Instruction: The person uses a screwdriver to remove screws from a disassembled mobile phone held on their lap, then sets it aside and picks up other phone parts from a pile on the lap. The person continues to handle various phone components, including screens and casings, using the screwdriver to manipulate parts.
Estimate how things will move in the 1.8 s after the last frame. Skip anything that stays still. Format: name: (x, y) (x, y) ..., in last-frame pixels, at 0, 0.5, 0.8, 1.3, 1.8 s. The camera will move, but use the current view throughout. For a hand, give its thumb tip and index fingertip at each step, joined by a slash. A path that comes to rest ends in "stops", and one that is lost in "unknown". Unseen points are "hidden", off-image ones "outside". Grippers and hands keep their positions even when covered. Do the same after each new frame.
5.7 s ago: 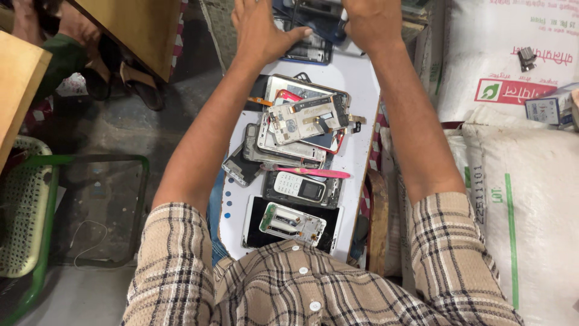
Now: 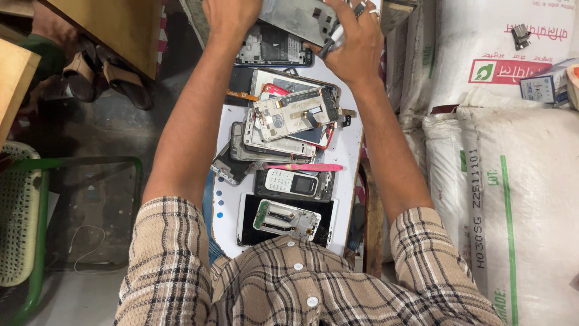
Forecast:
white and black screwdriver: (337, 34) (355, 38) (364, 41) (360, 55) (338, 68)
blue-edged smartphone body: (271, 47) (271, 47) (272, 41) (272, 42) (284, 60)

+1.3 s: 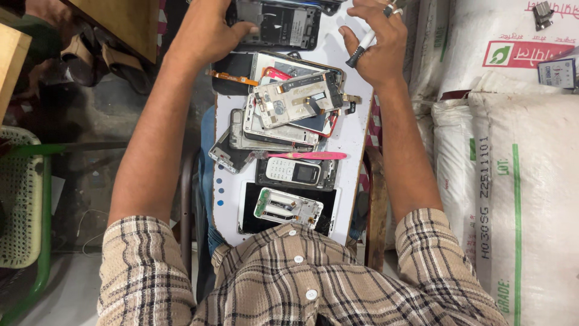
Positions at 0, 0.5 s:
white and black screwdriver: (368, 40) (344, 53)
blue-edged smartphone body: (275, 25) (287, 45)
left hand: (252, 31)/outside (266, 60)/(267, 34)
right hand: (341, 29)/(351, 11) (323, 52)/(328, 35)

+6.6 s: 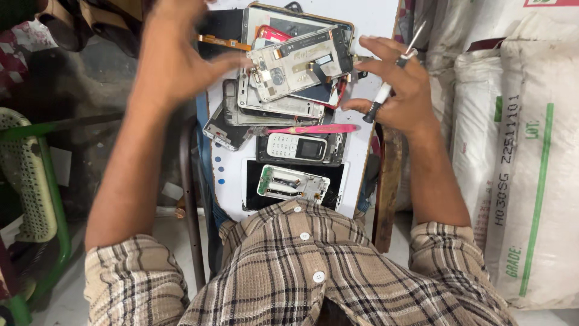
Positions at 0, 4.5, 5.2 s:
white and black screwdriver: (385, 89) (375, 11) (365, 110)
white-bezel screen with orange tape: (295, 24) (296, 38) (294, 58)
left hand: (253, 83)/(231, 12) (255, 13)/(245, 14) (237, 57)/(234, 60)
right hand: (343, 99)/(360, 61) (354, 2)/outside (336, 92)/(337, 93)

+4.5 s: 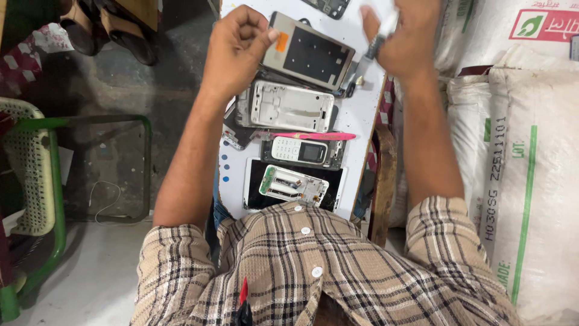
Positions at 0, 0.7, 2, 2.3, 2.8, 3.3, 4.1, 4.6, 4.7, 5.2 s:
white and black screwdriver: (382, 34) (369, 120) (382, 110) (382, 99) (375, 56) (368, 12) (367, 24) (366, 32) (354, 75) (342, 99)
white-bezel screen with orange tape: (309, 53) (309, 68) (315, 83) (316, 87) hidden hidden hidden hidden hidden hidden
white phone midframe: (291, 107) (291, 107) (291, 107) (291, 107) (291, 107) (291, 107) (291, 107) (291, 107) (291, 107) (307, 104)
black keypad phone faceplate: hidden hidden hidden hidden hidden hidden (289, 46) (283, 35) (284, 34) (289, 46)
left hand: (275, 29)/(266, 29) (257, 63)/(255, 66) (283, 80)/(282, 71) (282, 90)/(279, 74) (280, 49)/outside (276, 48)/(267, 39) (261, 12)/(248, 7) (281, 61)/(271, 27) (278, 59)/(268, 26) (272, 45)/(270, 27)
right hand: (364, 26)/(378, 6) (343, 102)/(344, 103) (349, 99)/(367, 94) (350, 96)/(357, 82) unknown

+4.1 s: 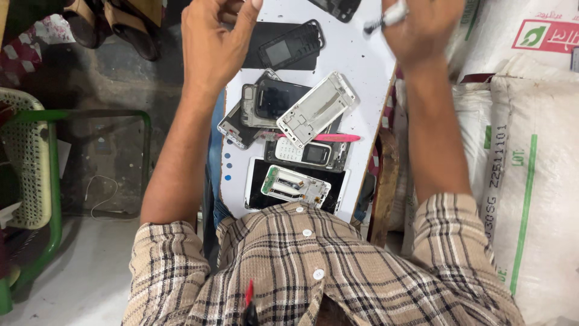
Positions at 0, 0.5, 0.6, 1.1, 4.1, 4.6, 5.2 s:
white and black screwdriver: (370, 24) (369, 32) (355, 76) (344, 100) outside (381, 44) (328, 105)
black keypad phone faceplate: (291, 45) (285, 34) (286, 33) (290, 45) hidden hidden hidden
left hand: (263, 10)/(250, 5) (283, 60)/(273, 25) (280, 58)/(270, 25) (273, 43)/(272, 25) (237, 25)/(230, 15) unknown

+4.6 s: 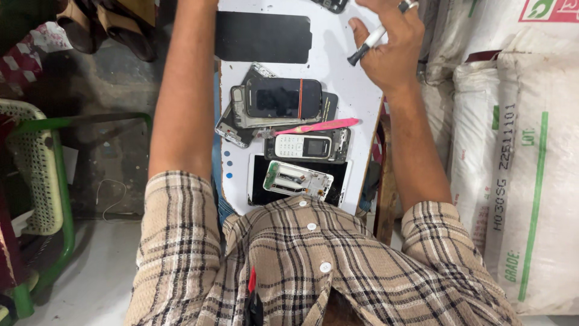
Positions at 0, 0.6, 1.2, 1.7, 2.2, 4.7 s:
white and black screwdriver: (376, 35) (324, 101) (324, 99) (324, 98) (316, 104) (359, 74)
black smartphone with red rubber band: (283, 99) (281, 100) (339, 48) (261, 68) (127, 90) hidden
worn grey phone chassis: (273, 114) (273, 114) (273, 114) (265, 109) (258, 105) (299, 58)
right hand: (353, 25)/(359, 5) (303, 128)/(296, 88) (376, 71)/(347, 50) (289, 109)/(290, 76) (291, 128)/(290, 82) (332, 65)/(338, 41)

